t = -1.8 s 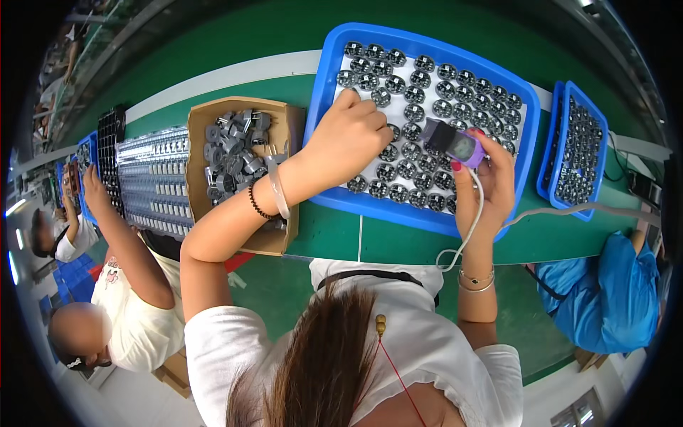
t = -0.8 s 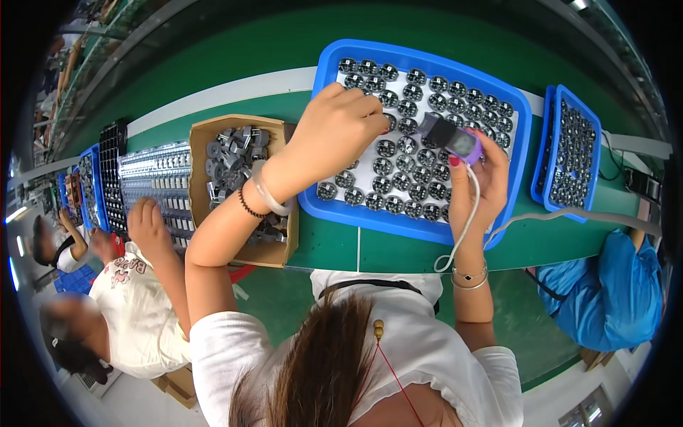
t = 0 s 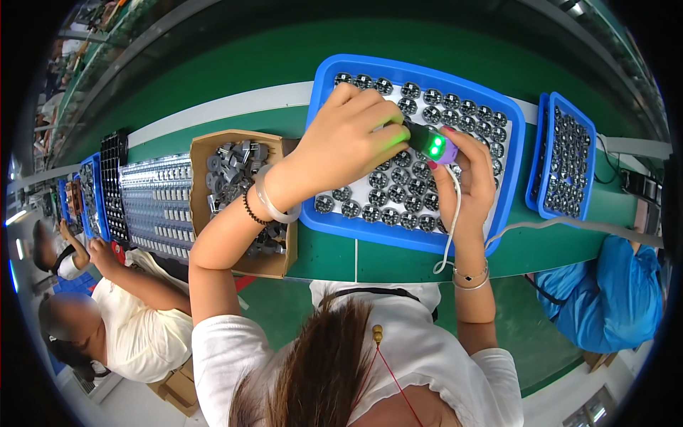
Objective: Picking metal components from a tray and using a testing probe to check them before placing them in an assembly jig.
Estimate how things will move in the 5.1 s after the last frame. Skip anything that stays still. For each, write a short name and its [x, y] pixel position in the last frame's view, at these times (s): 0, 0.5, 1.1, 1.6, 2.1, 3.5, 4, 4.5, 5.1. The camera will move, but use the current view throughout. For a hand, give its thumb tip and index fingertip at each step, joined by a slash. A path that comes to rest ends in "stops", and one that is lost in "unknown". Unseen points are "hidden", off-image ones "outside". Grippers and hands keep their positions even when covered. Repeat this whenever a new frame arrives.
purple corded testing probe: [432, 144] [454, 138] [434, 127] [435, 125] [446, 120] [452, 115] [445, 114] [422, 97] [444, 87]
round metal component: [403, 132] [384, 128] stops
round metal component: hidden hidden [373, 100] [398, 111] [381, 110] stops
round metal component: hidden hidden hidden hidden hidden hidden [342, 82] [385, 88] [371, 83]
left hand: [395, 145]/[395, 138] [379, 136]/[381, 128] [365, 106]/[367, 101] [386, 119]/[385, 115] [378, 113]/[378, 106] [369, 111]/[372, 104] [350, 87]/[350, 80] [367, 92]/[366, 88] [362, 87]/[360, 86]
right hand: [433, 163]/[444, 133] [454, 156]/[480, 129] [435, 145]/[449, 115] [438, 142]/[453, 113] [447, 136]/[465, 109] [453, 133]/[473, 108] [449, 130]/[467, 103] [427, 114]/[433, 82] [441, 104]/[462, 79]

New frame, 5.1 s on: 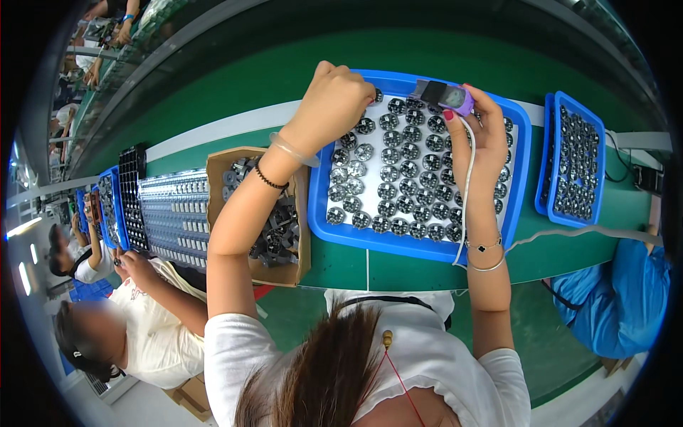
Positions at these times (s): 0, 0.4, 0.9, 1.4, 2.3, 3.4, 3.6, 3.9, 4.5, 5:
purple corded testing probe: [445, 96] [435, 103] [411, 124] [435, 109] [407, 142] [403, 175] [410, 178] [425, 171] [406, 211] [404, 206]
round metal component: hidden [365, 125] [385, 125] [377, 120] hidden hidden hidden hidden hidden hidden
round metal component: hidden hidden hidden hidden hidden [370, 166] [385, 174] [372, 158] [373, 136] [373, 136]
round metal component: hidden hidden hidden hidden hidden hidden hidden hidden [355, 188] [379, 201]
left hand: [368, 100]/[366, 99] [366, 129]/[365, 117] [377, 134]/[377, 128] [369, 126]/[370, 127] [374, 156]/[373, 150] [358, 179]/[362, 172] [375, 187]/[380, 178] [366, 173]/[370, 168] [351, 195]/[357, 186] [370, 204]/[374, 196]
right hand: [444, 114]/[463, 87] [437, 120]/[452, 91] [417, 140]/[419, 108] [437, 124]/[453, 94] [417, 157]/[413, 126] [409, 192]/[410, 162] [414, 195]/[419, 166] [430, 192]/[443, 163] [411, 227]/[421, 200] [410, 223]/[418, 197]

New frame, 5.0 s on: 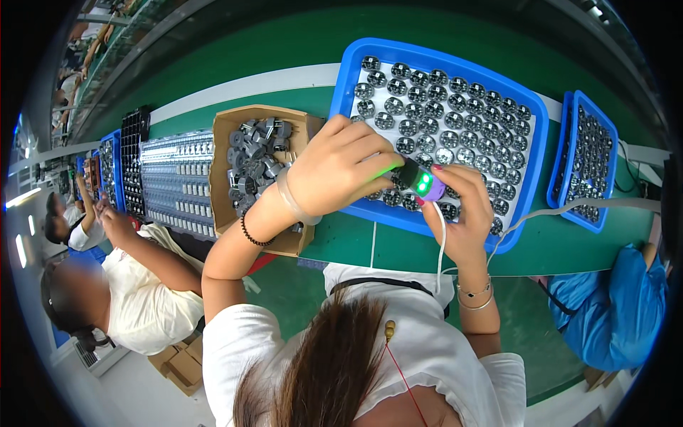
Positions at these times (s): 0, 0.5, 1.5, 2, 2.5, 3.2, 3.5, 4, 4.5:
purple corded testing probe: [420, 180] [435, 177] [443, 180] [415, 193] [397, 189] [407, 193] [386, 203] [415, 190] [409, 171]
round metal component: [396, 171] [384, 139] stops
round metal component: hidden hidden hidden [351, 160] [370, 175] [356, 169] stops
round metal component: [346, 184] [346, 184] [346, 184] [346, 184] [347, 185] [349, 186] [365, 189] [350, 189] [346, 183]
left hand: [385, 175]/[390, 166] [375, 146]/[379, 138] [368, 177]/[370, 174] [339, 173]/[348, 159] [356, 189]/[360, 183] [341, 190]/[343, 185] [347, 202]/[348, 195] [338, 199]/[341, 194] [350, 154]/[347, 150]
right hand: [424, 198]/[436, 171] [441, 197]/[461, 172] [443, 204]/[465, 176] [422, 212]/[436, 182] [405, 207]/[411, 179] [415, 210]/[428, 179] [396, 219]/[398, 192] [421, 209]/[431, 177] [416, 192]/[422, 161]

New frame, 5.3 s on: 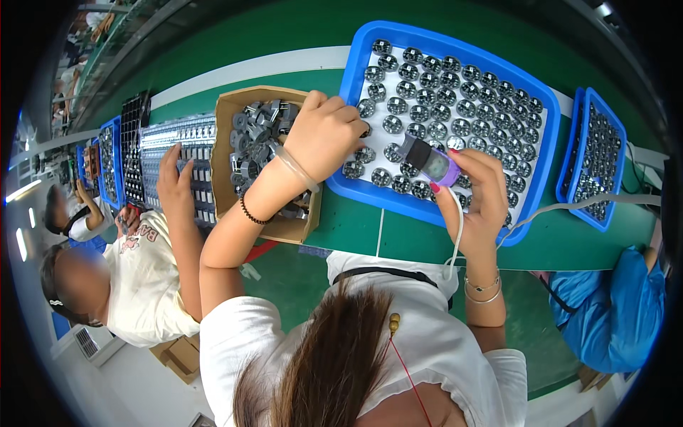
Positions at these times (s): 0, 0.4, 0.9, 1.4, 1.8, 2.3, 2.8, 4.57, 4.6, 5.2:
purple corded testing probe: [431, 162] [446, 150] [425, 141] [469, 139] [457, 148] [440, 146] [454, 142] [464, 117] [464, 116] [459, 108]
round metal component: [366, 108] [365, 108] [391, 136] [375, 111] [375, 111] hidden hidden hidden hidden hidden
round metal component: hidden hidden hidden [369, 89] [371, 90] [389, 118] [387, 120] hidden hidden hidden
left hand: [359, 138]/[357, 135] [364, 119]/[354, 119] [376, 152]/[377, 146] [361, 99]/[362, 98] [362, 102]/[368, 103] [372, 130]/[377, 124] [371, 136]/[379, 129] [374, 82]/[374, 78] [376, 77]/[376, 72] [416, 106]/[422, 99]
right hand: [437, 183]/[453, 155] [449, 169]/[461, 132] [431, 155]/[439, 119] [475, 159]/[494, 126] [462, 168]/[482, 133] [443, 166]/[459, 133] [455, 164]/[479, 131] [466, 138]/[489, 108] [466, 137]/[489, 107] [454, 129]/[472, 98]

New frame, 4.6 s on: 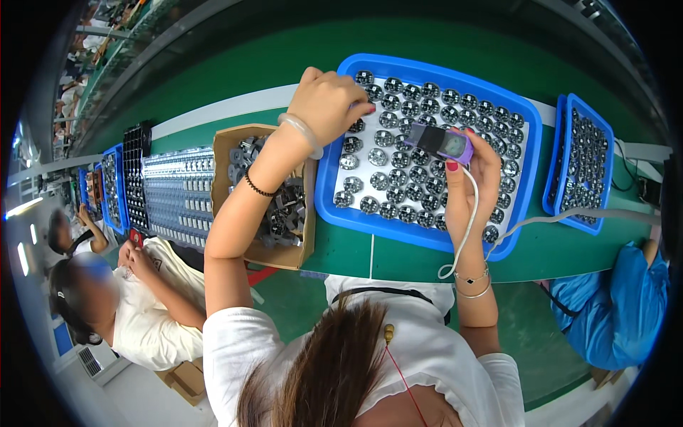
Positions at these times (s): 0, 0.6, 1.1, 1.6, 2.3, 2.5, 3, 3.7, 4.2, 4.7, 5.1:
purple corded testing probe: [443, 142] [437, 135] [449, 140] [459, 140] [448, 138] [454, 143] [457, 146] [450, 157] [463, 152] [536, 231] [526, 240]
large blue tray with white liner: [429, 152] [429, 152] [429, 152] [429, 152] [429, 152] [429, 152] [429, 152] [429, 152] [429, 152] [429, 152] [441, 139]
left hand: [361, 108]/[361, 103] [397, 136]/[401, 130] [360, 95]/[360, 95] [380, 92]/[374, 87] [410, 135]/[414, 132] [411, 140]/[422, 127] [404, 147]/[410, 137] [406, 149]/[410, 141] [402, 138]/[404, 129] [375, 81]/[374, 77] [409, 195]/[427, 153]
right hand: [446, 162]/[466, 131] [433, 155]/[448, 124] [457, 157]/[476, 130] [468, 153]/[483, 128] [448, 155]/[467, 125] [454, 160]/[474, 130] [459, 165]/[481, 136] [444, 178]/[472, 150] [473, 173]/[490, 147] [526, 222]/[540, 208] [514, 234]/[520, 224]

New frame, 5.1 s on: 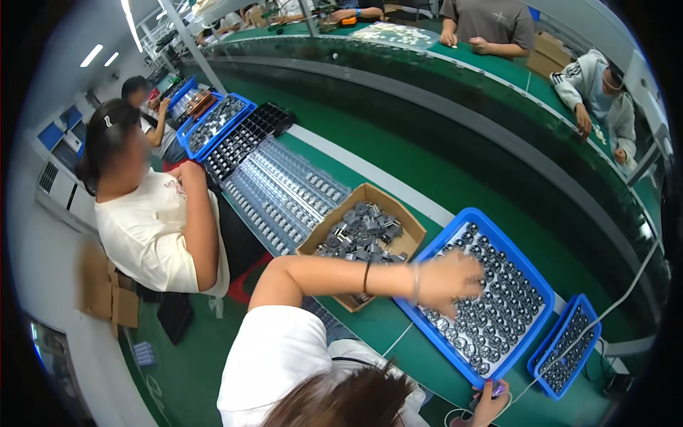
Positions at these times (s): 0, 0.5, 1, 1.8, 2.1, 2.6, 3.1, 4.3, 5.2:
purple corded testing probe: [495, 391] [501, 383] [513, 358] [481, 417] [488, 410] [487, 418] [486, 426] [497, 396] [473, 375]
large blue tray with white liner: [476, 296] [483, 287] [493, 261] [499, 186] [495, 178] stops
small blue tray of components: [567, 348] [567, 348] [567, 348] [567, 348] [567, 348] [535, 372] [503, 364] [463, 351] [463, 351]
round metal component: hidden hidden hidden hidden hidden hidden hidden [457, 322] [456, 355]
left hand: [449, 314]/[479, 292] [450, 334]/[478, 338] [467, 314]/[479, 315] [473, 231]/[481, 229] [487, 289]/[491, 280] [561, 332]/[565, 320] [507, 336]/[489, 326] [445, 323]/[465, 322] [443, 359]/[470, 347]
right hand: [488, 383]/[496, 379] [504, 370]/[507, 368] [517, 342]/[518, 343] [500, 411]/[501, 412] [507, 401]/[506, 401] [502, 406]/[507, 406] [486, 411]/[498, 406] [494, 389]/[509, 384] [445, 375]/[486, 370]

